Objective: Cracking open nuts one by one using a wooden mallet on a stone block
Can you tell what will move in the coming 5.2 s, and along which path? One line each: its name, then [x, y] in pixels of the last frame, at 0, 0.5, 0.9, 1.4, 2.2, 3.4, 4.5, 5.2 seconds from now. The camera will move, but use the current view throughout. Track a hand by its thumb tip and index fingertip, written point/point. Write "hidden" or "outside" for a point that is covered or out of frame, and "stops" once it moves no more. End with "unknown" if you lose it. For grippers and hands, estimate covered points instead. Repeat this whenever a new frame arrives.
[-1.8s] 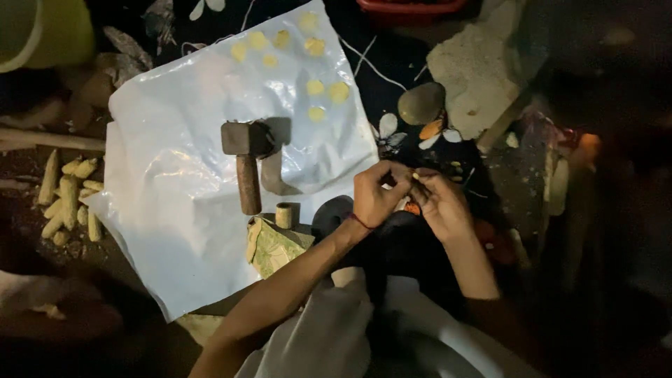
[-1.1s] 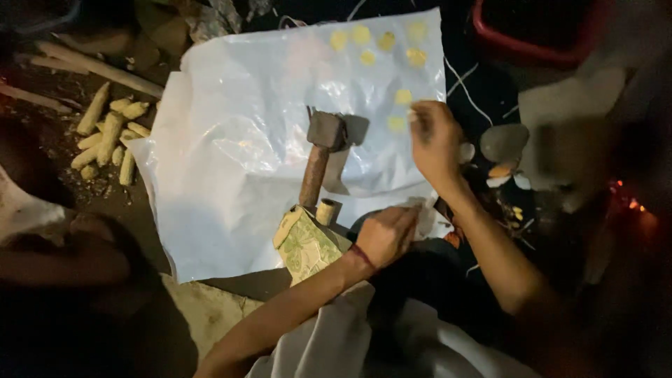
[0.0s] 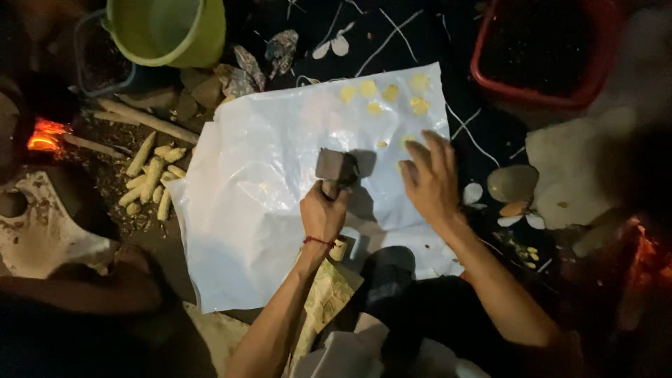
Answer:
square-headed mallet with wooden handle: [334, 173] [322, 183] [342, 180] [328, 175] [373, 162] [376, 153] [369, 161] [321, 172]
small yellow nut kernel: [381, 144] [381, 153] hidden hidden hidden hidden hidden [378, 160]
left hand: [345, 191]/[333, 195] [336, 198]/[325, 206] [351, 196]/[341, 200] [342, 194]/[331, 197] [371, 189]/[358, 175] [371, 180]/[359, 172] [369, 186]/[355, 178] [334, 193]/[318, 188]
right hand: [402, 159]/[408, 143] [380, 162]/[380, 156] [393, 170]/[392, 156] [384, 167]/[383, 165] [427, 172]/[423, 162] [411, 197]/[423, 163] [416, 208]/[426, 170] [411, 216]/[418, 194]

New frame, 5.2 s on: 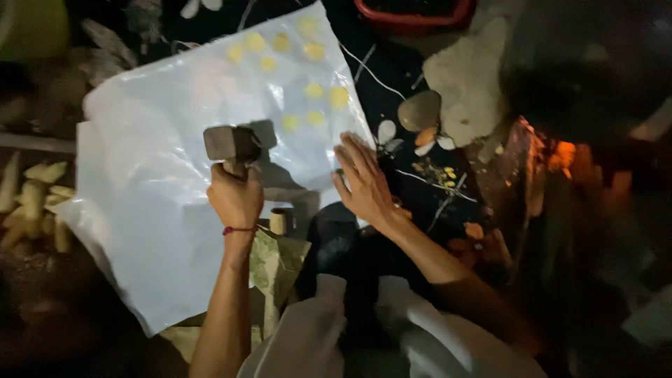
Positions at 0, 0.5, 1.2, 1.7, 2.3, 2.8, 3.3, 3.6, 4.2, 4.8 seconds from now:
square-headed mallet with wooden handle: [230, 151] [235, 145] [243, 147] [236, 151] [235, 151] [245, 157] [240, 156] [265, 146] [288, 132] [285, 134]
small yellow nut kernel: hidden hidden [361, 166] [302, 138] [296, 140] [298, 145] [303, 142] hidden hidden hidden
left hand: [250, 170]/[232, 169] [257, 166]/[255, 160] [251, 162]/[255, 166] [255, 163]/[244, 166] [253, 164]/[248, 171] [259, 174]/[253, 179] [258, 173]/[251, 184] [276, 169]/[269, 176] [296, 157]/[285, 152] [302, 157]/[286, 151]
right hand: [332, 170]/[332, 147] [444, 180]/[446, 178] [359, 174]/[362, 168] [302, 142]/[300, 132] [299, 143]/[298, 135] [305, 150]/[307, 138] [305, 142]/[307, 139] [320, 147]/[325, 147] [332, 149]/[339, 135] [329, 162]/[339, 119]

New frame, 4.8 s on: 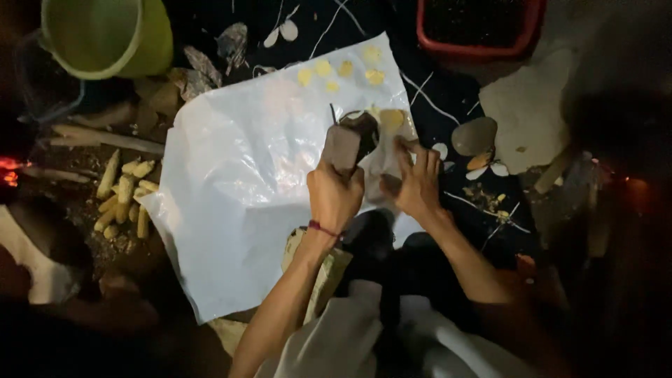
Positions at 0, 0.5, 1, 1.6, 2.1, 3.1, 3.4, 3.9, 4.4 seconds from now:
square-headed mallet with wooden handle: [344, 150] [344, 149] [341, 150] [345, 151] [344, 147] [355, 150] [289, 156] [276, 157] [280, 154]
left hand: [358, 172]/[343, 166] [355, 174]/[341, 166] [350, 174]/[339, 167] [354, 172]/[338, 164] [354, 172]/[335, 164] [351, 180]/[341, 169] [303, 179]/[292, 171] [298, 174]/[293, 184] [301, 171]/[292, 170]
right hand: [381, 179]/[395, 139] [381, 181]/[397, 142] [380, 177]/[395, 142] [377, 182]/[394, 143] [379, 181]/[393, 144] [384, 179]/[395, 140] [380, 182]/[393, 148] [428, 251]/[430, 245] [499, 196]/[506, 192]

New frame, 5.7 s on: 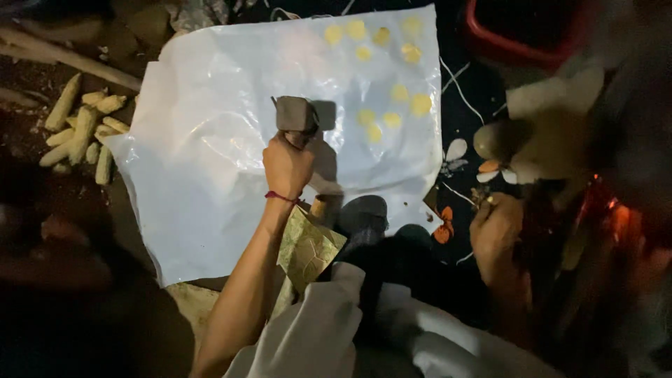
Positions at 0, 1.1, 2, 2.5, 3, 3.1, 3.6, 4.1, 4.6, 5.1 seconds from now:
square-headed mallet with wooden handle: [295, 121] [296, 127] [323, 62] [312, 45] [304, 26] [322, 53] [313, 44] [307, 28] [310, 28] [276, 93]
small yellow nut kernel: [489, 200] [328, 65] hidden hidden [329, 66] stops
left hand: [307, 145]/[298, 144] [304, 146]/[300, 152] [331, 94]/[315, 84] [327, 75]/[323, 86] [320, 67]/[307, 61] [329, 85]/[311, 77] [321, 74]/[309, 70] [319, 64]/[308, 61] [325, 67]/[309, 60] [295, 115]/[280, 113]
right hand: [489, 201]/[492, 199] [330, 71]/[326, 58] [368, 81]/[398, 30] [359, 98]/[398, 29] [364, 99]/[398, 29] [361, 95]/[401, 26] [365, 91]/[400, 27] stops

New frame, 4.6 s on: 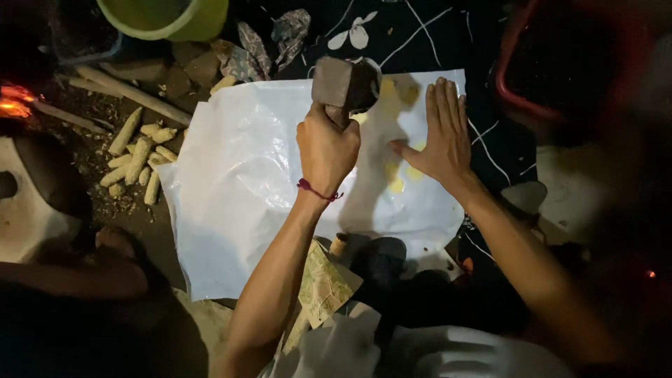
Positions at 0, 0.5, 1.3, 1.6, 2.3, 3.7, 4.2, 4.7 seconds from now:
square-headed mallet with wooden handle: [339, 90] [304, 142] [300, 154] [297, 150] [306, 152] [307, 156] [307, 154] [312, 156]
small yellow nut kernel: hidden hidden hidden [529, 279] hidden [372, 161] [372, 129] [372, 135]
left hand: [351, 125]/[336, 117] [321, 163]/[307, 159] [313, 175]/[304, 169] [312, 171]/[300, 175] [317, 175]/[306, 173] [316, 177]/[308, 176] [318, 177]/[310, 180] [319, 176]/[314, 180]
right hand: [389, 145]/[429, 86] [391, 143]/[428, 89] [536, 295]/[534, 290] [530, 279]/[531, 274] [478, 234]/[477, 235] [373, 162]/[373, 162] [375, 132]/[375, 121] [393, 139]/[400, 119]

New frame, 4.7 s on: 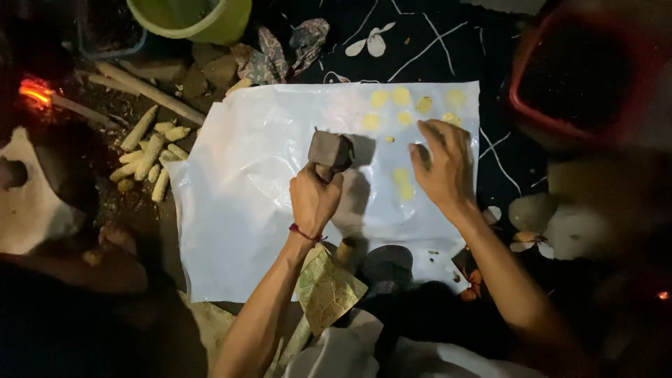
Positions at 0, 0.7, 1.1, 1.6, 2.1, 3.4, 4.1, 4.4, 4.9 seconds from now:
square-headed mallet with wooden handle: [329, 156] [333, 129] [310, 135] [338, 120] [335, 120] [349, 117] [355, 129] [347, 113] [347, 123]
left hand: [334, 177]/[329, 181] [340, 163]/[334, 167] [320, 166]/[314, 170] [345, 153]/[335, 150] [342, 149]/[330, 142] [353, 144]/[340, 135] [349, 152]/[341, 147] [349, 143]/[335, 132] [348, 147]/[335, 144]
right hand: [411, 144]/[418, 124] [374, 154]/[370, 146] [351, 143]/[366, 143] [418, 137]/[426, 124] [415, 156]/[444, 122] [419, 172]/[463, 141] stops

